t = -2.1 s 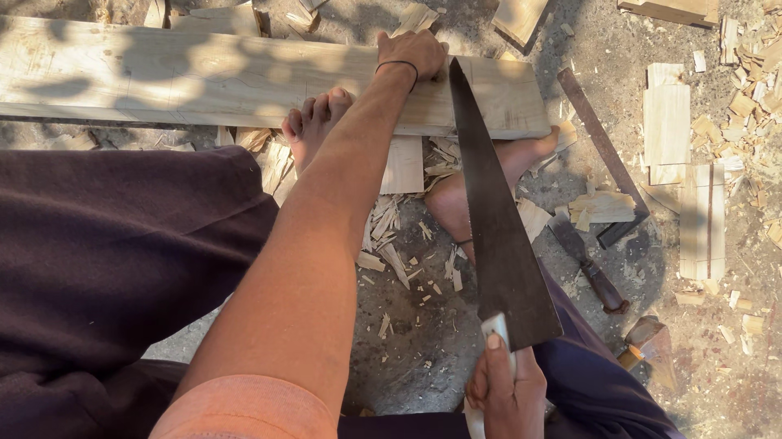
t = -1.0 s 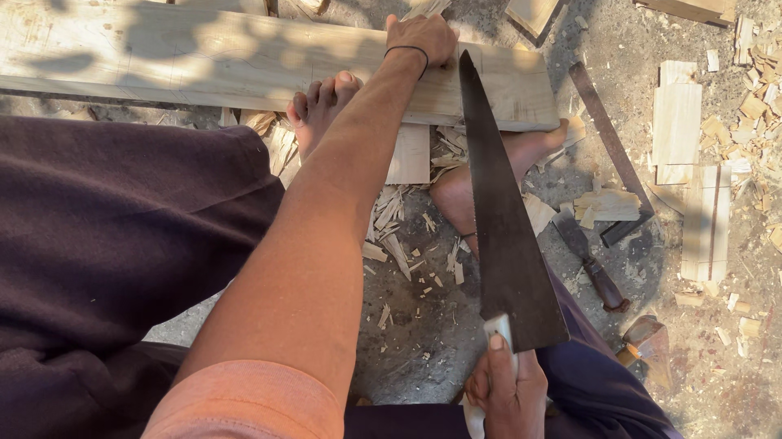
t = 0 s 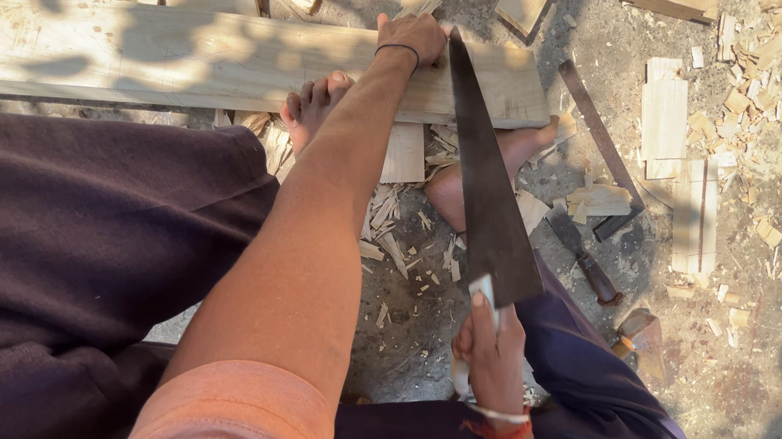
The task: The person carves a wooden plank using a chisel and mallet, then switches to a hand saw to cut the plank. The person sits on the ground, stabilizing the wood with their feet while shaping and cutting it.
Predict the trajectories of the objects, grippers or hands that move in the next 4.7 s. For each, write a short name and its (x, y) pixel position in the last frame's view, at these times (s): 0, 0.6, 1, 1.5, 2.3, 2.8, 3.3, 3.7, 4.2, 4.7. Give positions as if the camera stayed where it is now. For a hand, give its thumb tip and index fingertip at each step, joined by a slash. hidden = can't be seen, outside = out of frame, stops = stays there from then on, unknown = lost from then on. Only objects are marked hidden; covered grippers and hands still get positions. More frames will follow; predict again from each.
hand saw with white handle: (491, 207) (492, 228) (488, 229) (496, 233) (522, 237) (512, 237) (509, 243) (487, 175) (501, 235) (507, 250)
long pale wooden plank: (264, 65) (257, 64) (240, 60) (247, 58) (239, 52) (260, 56) (245, 54) (243, 54) (235, 51) (236, 49)
left hand: (442, 29)/(429, 42) (444, 30)/(429, 42) (436, 59)/(427, 34) (425, 94)/(429, 46) (418, 95)/(422, 62) (419, 88)/(426, 56) stops
right hand: (480, 290)/(470, 286) (479, 305)/(469, 296) (479, 309)/(469, 300) (487, 299)/(475, 287) (517, 320)/(505, 281) (507, 323)/(498, 286) (509, 334)/(504, 298) (479, 253)/(468, 239) (490, 322)/(483, 296) (494, 338)/(490, 308)

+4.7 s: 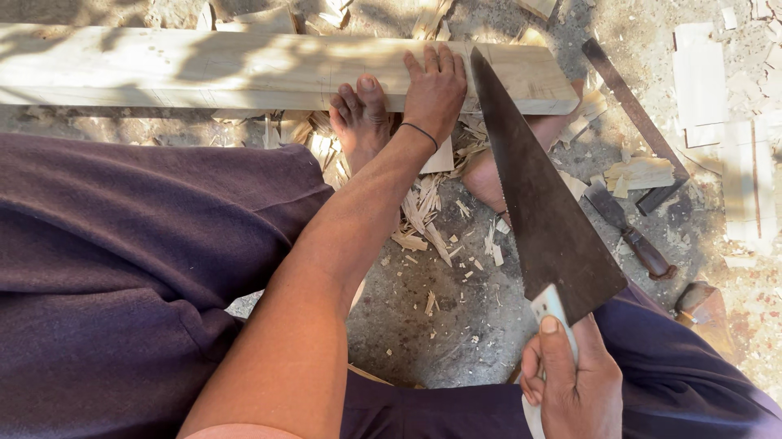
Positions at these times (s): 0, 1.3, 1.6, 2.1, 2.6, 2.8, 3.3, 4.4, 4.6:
hand saw with white handle: (550, 226) (560, 237) (546, 215) (570, 256) (537, 195) (575, 256) (566, 231) (545, 209) (546, 212)
left hand: (447, 89)/(449, 54) (449, 86)/(450, 53) (445, 87)/(448, 51) (447, 84)/(449, 52) (446, 84)/(449, 50) (448, 88)/(449, 56) (448, 84)/(451, 50) (443, 91)/(448, 56) (434, 99)/(443, 58)
right hand: (546, 312)/(539, 284) (557, 337)/(552, 303) (543, 301)/(533, 281) (568, 345)/(567, 301) (537, 287)/(528, 274) (567, 341)/(560, 314) (560, 320)/(548, 301) (539, 287)/(523, 264) (542, 291)/(525, 274)

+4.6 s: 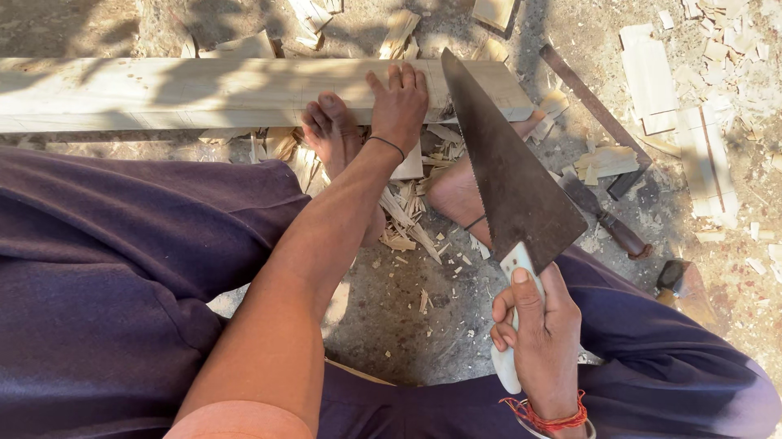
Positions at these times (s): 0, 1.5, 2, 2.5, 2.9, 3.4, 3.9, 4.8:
hand saw with white handle: (519, 198) (570, 156) (570, 156) (564, 156) (688, 92) (553, 173) (519, 201) (507, 180)
long pale wooden plank: (244, 93) hidden (347, 71) (246, 90) (245, 89) (243, 91) (252, 93) (241, 92)
right hand: (523, 270)/(506, 259) (508, 180)/(520, 164) (458, 166)/(464, 154) (537, 231)/(560, 237) (650, 193)/(672, 185) (541, 274)/(542, 239) (524, 285)/(521, 257) (506, 254)/(503, 231)

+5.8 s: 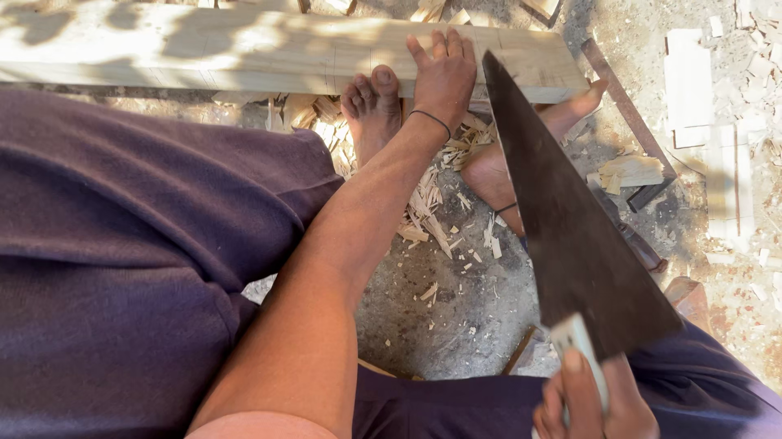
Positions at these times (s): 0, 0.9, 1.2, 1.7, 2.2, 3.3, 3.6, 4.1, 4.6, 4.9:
hand saw with white handle: (577, 250) (528, 96) (590, 263) (582, 239) (553, 187) (542, 235) (573, 212) (584, 229) (555, 172) (564, 190)
right hand: (564, 337)/(567, 302) (523, 183)/(513, 194) (580, 348)/(580, 322) (576, 334)/(577, 302) (546, 257)/(538, 242) (539, 316)/(541, 280) (570, 299)/(562, 268) (577, 317)/(572, 286) (554, 262)/(542, 243) (557, 271)/(549, 248)

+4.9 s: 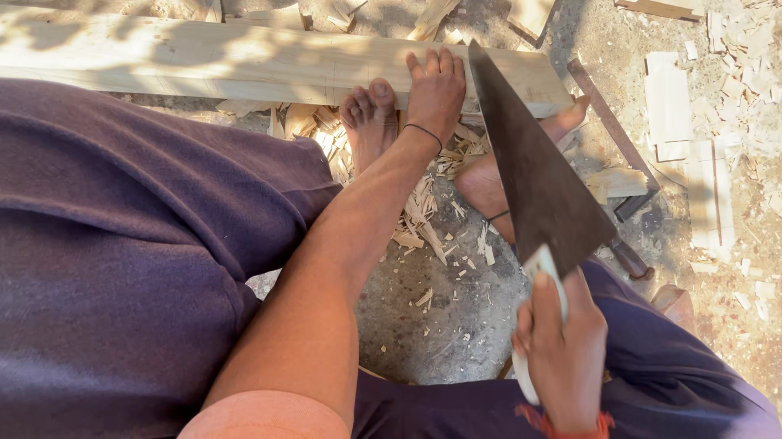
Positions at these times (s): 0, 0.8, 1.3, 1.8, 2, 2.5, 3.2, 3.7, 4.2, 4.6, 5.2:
hand saw with white handle: (545, 195) (519, 125) (583, 278) (518, 118) (535, 186) (546, 226) (565, 280) (561, 242) (515, 112) (564, 249) (576, 279)
right hand: (540, 272)/(533, 251) (515, 204)/(506, 204) (587, 386)/(596, 351) (515, 197)/(503, 197) (531, 280)/(522, 266) (540, 316)/(535, 299) (572, 378)/(571, 355) (560, 345)/(558, 311) (509, 180)/(498, 181) (554, 334)/(558, 300) (568, 369)/(572, 338)

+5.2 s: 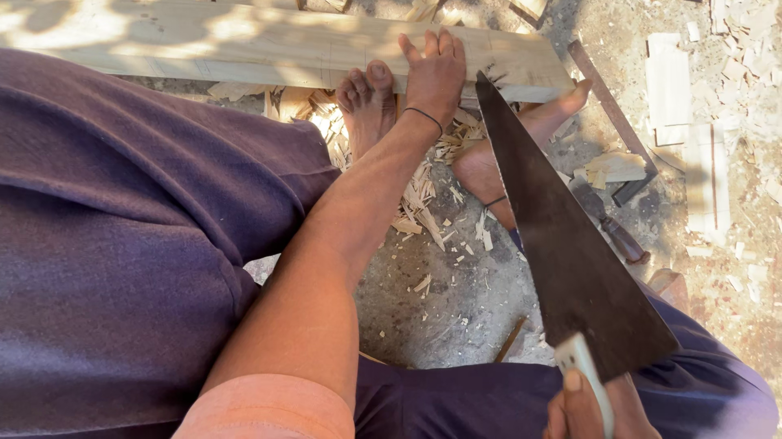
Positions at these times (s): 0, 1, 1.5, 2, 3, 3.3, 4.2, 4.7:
hand saw with white handle: (574, 262) (567, 215) (518, 94) (573, 231) (533, 143) (536, 199) (569, 231) (517, 97)
long pale wooden plank: (279, 48) (273, 48) (267, 45) (284, 49) (268, 43) (275, 46) (269, 46) (262, 45)
right hand: (564, 350)/(569, 320) (561, 319)/(559, 295) (514, 171)/(504, 179) (564, 313)/(566, 278) (526, 220)/(517, 215) (534, 297)/(528, 287) (565, 330)/(564, 299) (509, 170)/(499, 171)

